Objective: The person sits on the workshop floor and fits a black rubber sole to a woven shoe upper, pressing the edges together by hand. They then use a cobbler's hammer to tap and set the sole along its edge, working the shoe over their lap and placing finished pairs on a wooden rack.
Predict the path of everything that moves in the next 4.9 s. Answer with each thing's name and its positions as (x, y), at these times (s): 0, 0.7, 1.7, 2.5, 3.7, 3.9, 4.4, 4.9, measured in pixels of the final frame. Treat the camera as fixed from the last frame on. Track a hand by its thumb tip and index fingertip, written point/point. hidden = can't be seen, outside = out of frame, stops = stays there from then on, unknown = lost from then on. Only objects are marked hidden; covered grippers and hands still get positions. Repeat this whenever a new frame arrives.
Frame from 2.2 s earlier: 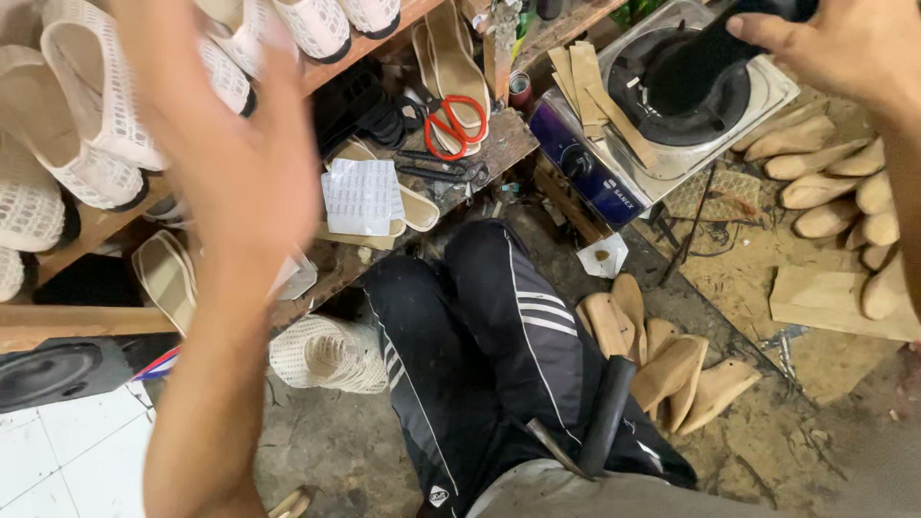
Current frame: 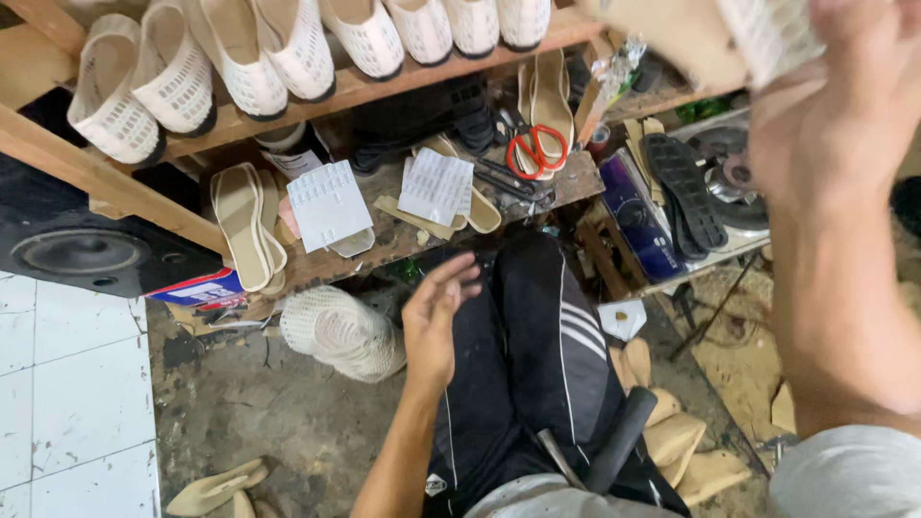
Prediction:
black rubber sole: (685, 187) (669, 170) (596, 241) (480, 291) (442, 334) (442, 333) (433, 346) (387, 350)
white woven shoe upper on a wooden last: (719, 36) (391, 308) (410, 316) (406, 308) (396, 301) (396, 300) (391, 305) (380, 320)
left hand: (447, 287)/(459, 261) (332, 323)/(361, 271) (395, 309)/(376, 279) (366, 295)/(369, 247) (414, 300)/(395, 269) (413, 301)/(394, 272) (402, 311)/(389, 278) (345, 314)/(344, 286)
right hand: (741, 108)/(799, 49) (664, 200)/(680, 178) (606, 227)/(575, 222) (497, 306)/(491, 287) (455, 330)/(460, 320) (454, 332)/(461, 322) (444, 340)/(450, 332) (414, 363)/(427, 371)

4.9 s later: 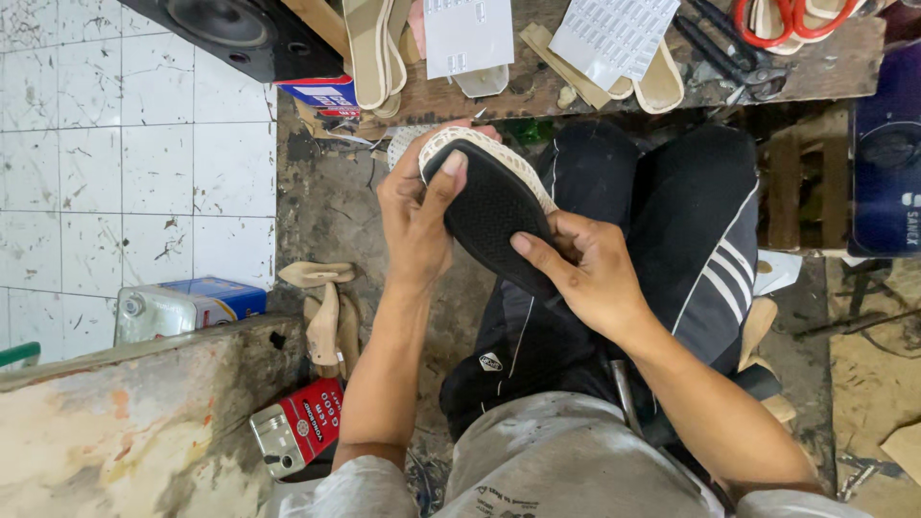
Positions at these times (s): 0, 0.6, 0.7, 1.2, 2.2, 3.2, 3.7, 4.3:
black rubber sole: (494, 216) (482, 189) (487, 173) (501, 167) (486, 181) (630, 349) (633, 330) (635, 317)
white woven shoe upper on a wooden last: (497, 180) (490, 162) (491, 149) (493, 168) (495, 166) (624, 299) (640, 271) (642, 263)
left hand: (460, 161)/(467, 126) (433, 135)/(447, 110) (435, 114)/(451, 95) (445, 93)/(457, 80) (492, 188)/(450, 128) (592, 366)/(587, 329) (622, 322)/(611, 281) (623, 315)/(609, 276)
right hand: (519, 241)/(530, 254) (515, 209)/(549, 234) (519, 192)/(541, 219) (521, 176)/(534, 204) (514, 200)/(551, 232) (645, 333)/(690, 288) (645, 332)/(681, 287) (640, 324)/(683, 269)

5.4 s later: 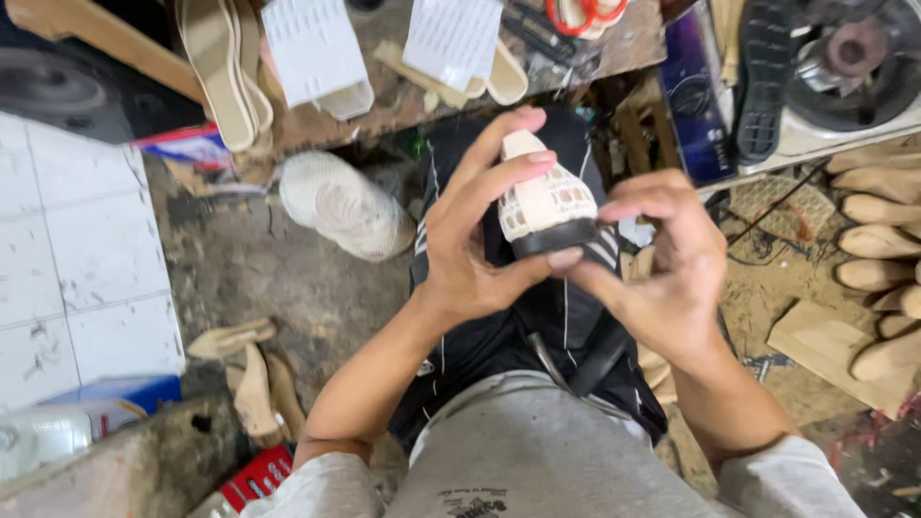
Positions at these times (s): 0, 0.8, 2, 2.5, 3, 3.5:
black rubber sole: (555, 242) (499, 224) (492, 228) (504, 225) (516, 226) (544, 227)
white woven shoe upper on a wooden last: (543, 194) (488, 178) (488, 201) (491, 198) (502, 201) (490, 209)
left hand: (569, 251)/(544, 164) (515, 230)/(506, 180) (479, 238)/(456, 209) (491, 237)/(475, 204) (513, 237)/(502, 200) (547, 236)/(540, 188)
right hand: (561, 257)/(613, 207) (508, 231)/(548, 199) (494, 239)/(500, 217) (526, 226)/(528, 207) (534, 234)/(540, 215) (569, 226)/(572, 211)

